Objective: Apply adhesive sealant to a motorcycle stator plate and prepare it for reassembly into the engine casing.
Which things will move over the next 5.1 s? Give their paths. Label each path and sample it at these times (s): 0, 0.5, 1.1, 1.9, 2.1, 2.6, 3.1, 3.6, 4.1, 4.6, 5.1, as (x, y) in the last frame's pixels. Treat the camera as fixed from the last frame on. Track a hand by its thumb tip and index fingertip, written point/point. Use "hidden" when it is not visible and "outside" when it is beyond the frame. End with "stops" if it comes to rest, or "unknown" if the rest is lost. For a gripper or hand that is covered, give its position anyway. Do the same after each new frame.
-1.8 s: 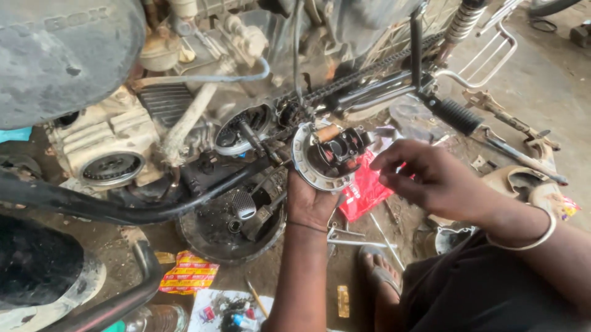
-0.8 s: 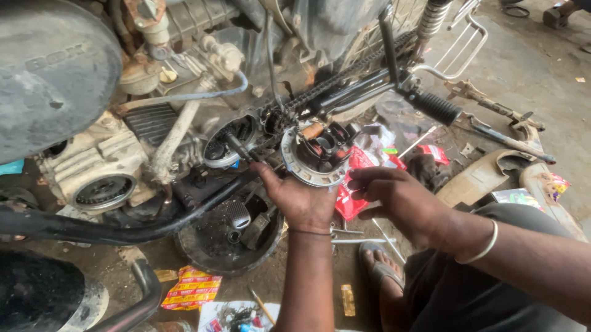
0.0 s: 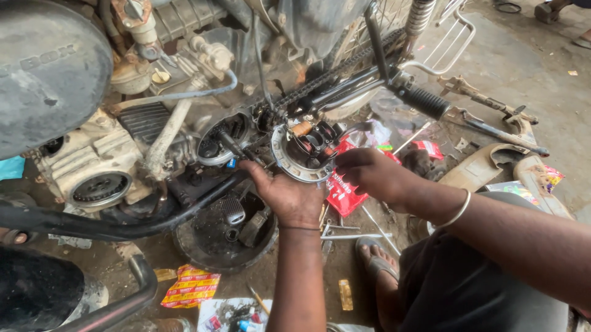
round metal stator plate with coils: (307, 148) (306, 146) (302, 140) (307, 135) (307, 137) (300, 143) (297, 134) (298, 126) (286, 129) stops
left hand: (240, 164)/(281, 126) (240, 162)/(294, 124) (232, 167)/(279, 117) (238, 169)/(293, 118) (237, 168)/(294, 115) (246, 160)/(283, 125) (279, 151)/(291, 125) (296, 139)/(293, 117) (280, 139)/(282, 118) (285, 144)/(280, 121) (289, 140)/(282, 120)
right hand: (346, 176)/(335, 165) (347, 181)/(330, 179) (368, 198)/(347, 182) (360, 214)/(331, 179) (362, 221)/(336, 194) (416, 182)/(388, 153) (330, 99)/(315, 49) (337, 161)/(289, 123) (323, 165)/(296, 149) (316, 180)/(291, 153) (307, 167)/(298, 144)

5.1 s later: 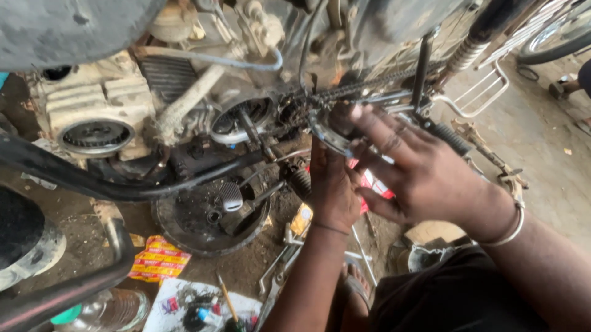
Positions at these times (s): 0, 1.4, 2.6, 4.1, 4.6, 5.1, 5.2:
round metal stator plate with coils: (342, 129) (352, 130) (356, 124) (346, 131) (349, 135) stops
left hand: (345, 141)/(335, 117) (343, 140)/(347, 121) (343, 139)/(343, 113) (320, 138)/(327, 120) (324, 141)/(326, 121) (320, 148)/(330, 123) (320, 148)/(330, 125)
right hand: (361, 177)/(357, 148) (390, 185)/(358, 158) (391, 197)/(365, 151) (423, 159)/(372, 171) (399, 178)/(365, 175) (404, 169)/(373, 169) (407, 170)/(375, 170)

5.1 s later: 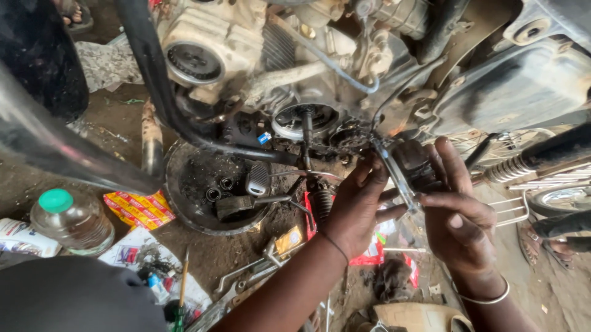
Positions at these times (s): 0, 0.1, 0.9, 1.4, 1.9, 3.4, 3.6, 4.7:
round metal stator plate with coils: (403, 172) (402, 172) (403, 171) (404, 169) (405, 165) (422, 155) (419, 156) (446, 163)
left hand: (382, 165)/(390, 154) (381, 166)/(389, 155) (383, 164)/(394, 156) (387, 167)/(399, 169) (386, 164)/(403, 167) (395, 155)/(420, 137) (391, 157)/(422, 144) (398, 154)/(430, 134)
right hand: (457, 223)/(429, 208) (463, 225)/(433, 209) (454, 213)/(428, 192) (432, 217)/(401, 188) (452, 224)/(413, 201) (482, 244)/(466, 187) (446, 232)/(464, 180) (448, 234)/(491, 191)

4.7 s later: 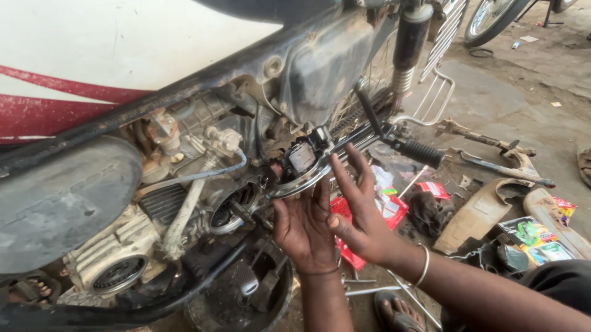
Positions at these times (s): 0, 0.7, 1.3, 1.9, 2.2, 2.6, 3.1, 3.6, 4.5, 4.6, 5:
round metal stator plate with coils: (300, 168) (299, 170) (299, 170) (295, 172) (293, 174) (296, 179) (291, 183) (300, 175) (301, 208) stops
left hand: (270, 201)/(274, 166) (272, 202)/(275, 169) (271, 201)/(275, 166) (268, 202)/(277, 165) (268, 204)/(268, 168) (271, 209)/(275, 169) (274, 215)/(295, 176) (275, 206)/(272, 171) (278, 244)/(285, 254) (268, 241)/(261, 245) (296, 207)/(280, 181)
right hand: (330, 223)/(335, 157) (310, 266)/(305, 210) (333, 215)/(347, 148) (310, 231)/(329, 165) (329, 217)/(329, 171) (335, 219)/(327, 164) (327, 272)/(302, 226) (360, 186)/(358, 139) (309, 199)/(312, 123) (306, 201)/(309, 123) (305, 205)/(307, 126)

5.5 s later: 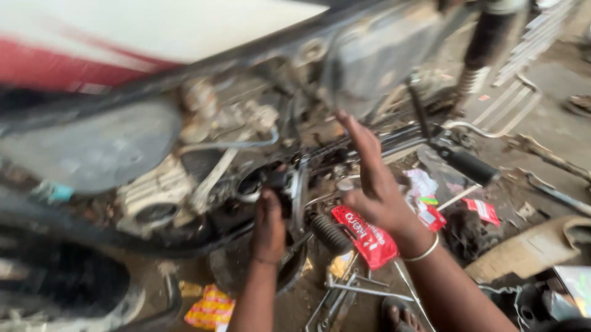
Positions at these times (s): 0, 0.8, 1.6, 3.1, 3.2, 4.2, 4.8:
round metal stator plate with coils: (292, 196) (291, 199) (295, 187) (293, 188) (295, 187) (304, 185) (308, 184)
left hand: (267, 192)/(284, 170) (263, 192)/(284, 170) (269, 189)/(288, 168) (269, 184)/(288, 165) (271, 183)/(289, 166) (280, 183)/(296, 163) (287, 173)/(296, 161)
right hand: (340, 200)/(344, 121) (303, 234)/(302, 178) (327, 181)/(307, 149) (316, 186)/(311, 179) (340, 176)/(317, 163) (335, 213)/(314, 215) (340, 186)/(318, 179)

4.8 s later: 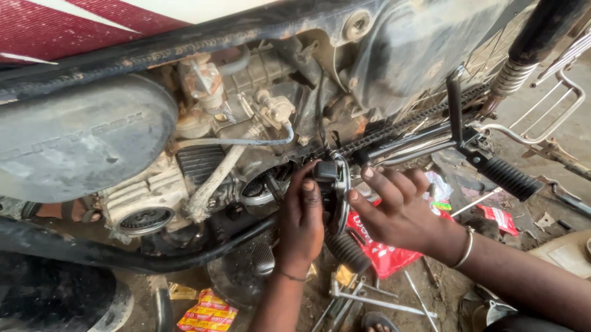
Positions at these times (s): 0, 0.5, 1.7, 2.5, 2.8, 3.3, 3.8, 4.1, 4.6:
left hand: (310, 181)/(318, 164) (310, 179)/(318, 163) (313, 180)/(320, 162) (315, 179)/(321, 163) (318, 181)/(317, 162) (326, 183)/(318, 163) (321, 181)/(318, 162) (312, 177)/(316, 162) (307, 177)/(315, 163)
right hand: (368, 198)/(348, 191) (370, 190)/(352, 197) (376, 230)/(353, 228) (374, 207)/(361, 205) (380, 208)/(353, 209) (377, 211)/(353, 205) (393, 233)/(372, 230) (371, 261)/(372, 194) (349, 253)/(346, 187)

